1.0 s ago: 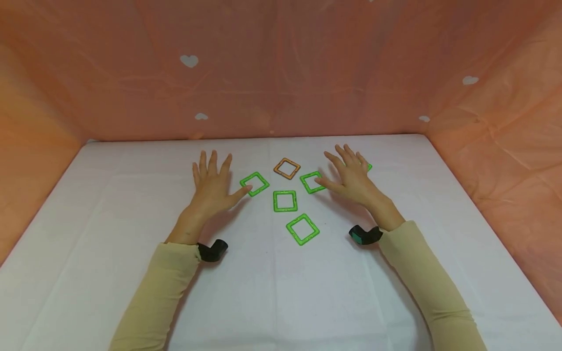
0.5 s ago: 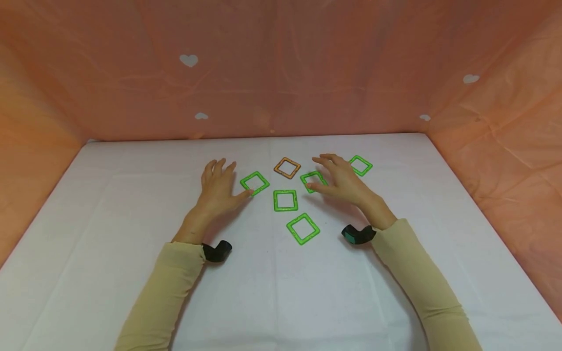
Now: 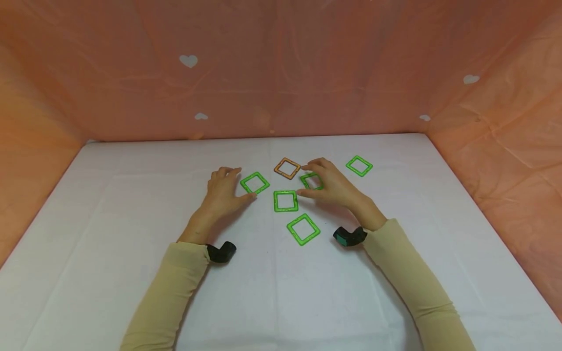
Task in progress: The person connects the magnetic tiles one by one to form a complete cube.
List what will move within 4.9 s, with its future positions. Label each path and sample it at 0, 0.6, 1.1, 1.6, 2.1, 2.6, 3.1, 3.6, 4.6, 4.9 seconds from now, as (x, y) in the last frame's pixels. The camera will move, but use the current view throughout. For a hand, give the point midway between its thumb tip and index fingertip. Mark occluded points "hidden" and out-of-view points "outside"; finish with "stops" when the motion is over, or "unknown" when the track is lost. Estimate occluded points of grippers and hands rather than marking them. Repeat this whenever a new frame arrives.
green square magnetic tile: (255, 183) (255, 183) (255, 183) (255, 184) (257, 186) (260, 189) (263, 191) stops
green square magnetic tile: (285, 201) (285, 201) (285, 201) (285, 201) (286, 200) (288, 197) (288, 191) (286, 189) (280, 188) (280, 188)
left hand: (243, 182) (244, 185) (245, 187) (246, 187) (247, 189) (250, 190) (252, 192) stops
right hand: (297, 182) (287, 192) (282, 199) (278, 202) (278, 202) (281, 197) (281, 188) (279, 185) stops

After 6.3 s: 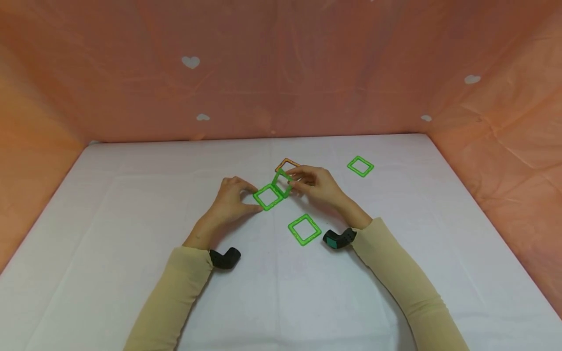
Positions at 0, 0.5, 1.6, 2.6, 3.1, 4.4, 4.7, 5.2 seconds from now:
left hand: (255, 200) (256, 203) (263, 206) (266, 187) stops
right hand: (285, 180) (284, 178) (282, 178) (283, 179) (286, 181) (296, 212) (295, 226) (295, 235)

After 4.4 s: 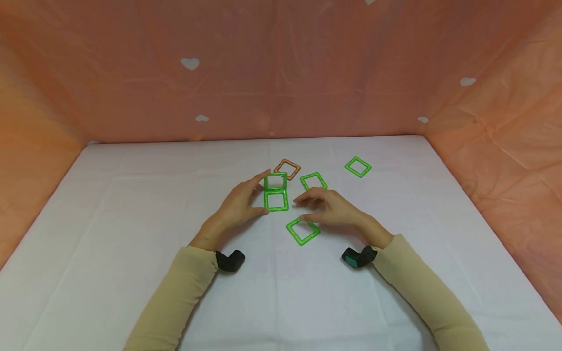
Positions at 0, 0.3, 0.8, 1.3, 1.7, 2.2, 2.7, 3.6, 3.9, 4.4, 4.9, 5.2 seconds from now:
green square magnetic tile: (303, 230) (303, 230) (303, 230) (303, 229) (303, 226) (302, 216) (298, 209) (294, 203) (294, 200) (293, 197) stops
right hand: (295, 212) (294, 226) (293, 235) (293, 237) (292, 230) (293, 217) (292, 210) (291, 198) (291, 197) (291, 192) stops

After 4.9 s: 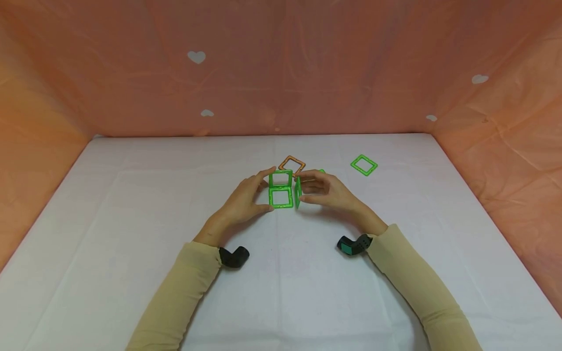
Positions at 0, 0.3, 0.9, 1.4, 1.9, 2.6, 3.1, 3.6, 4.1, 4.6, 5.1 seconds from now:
green square magnetic tile: (298, 193) (296, 192) (296, 190) (293, 190) (294, 190) (294, 189) (294, 188) (294, 187) (294, 185) stops

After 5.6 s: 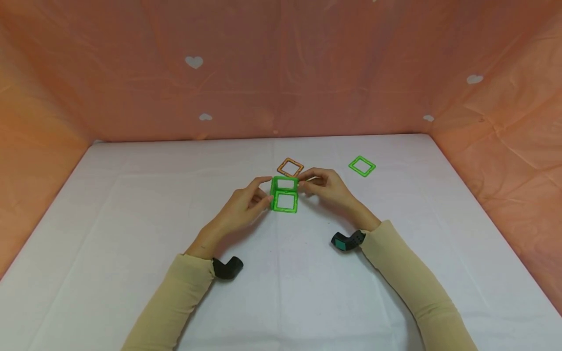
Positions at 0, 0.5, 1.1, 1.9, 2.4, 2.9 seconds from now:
right hand: (296, 183) (293, 183) (295, 171) (291, 162) (286, 166) (287, 167)

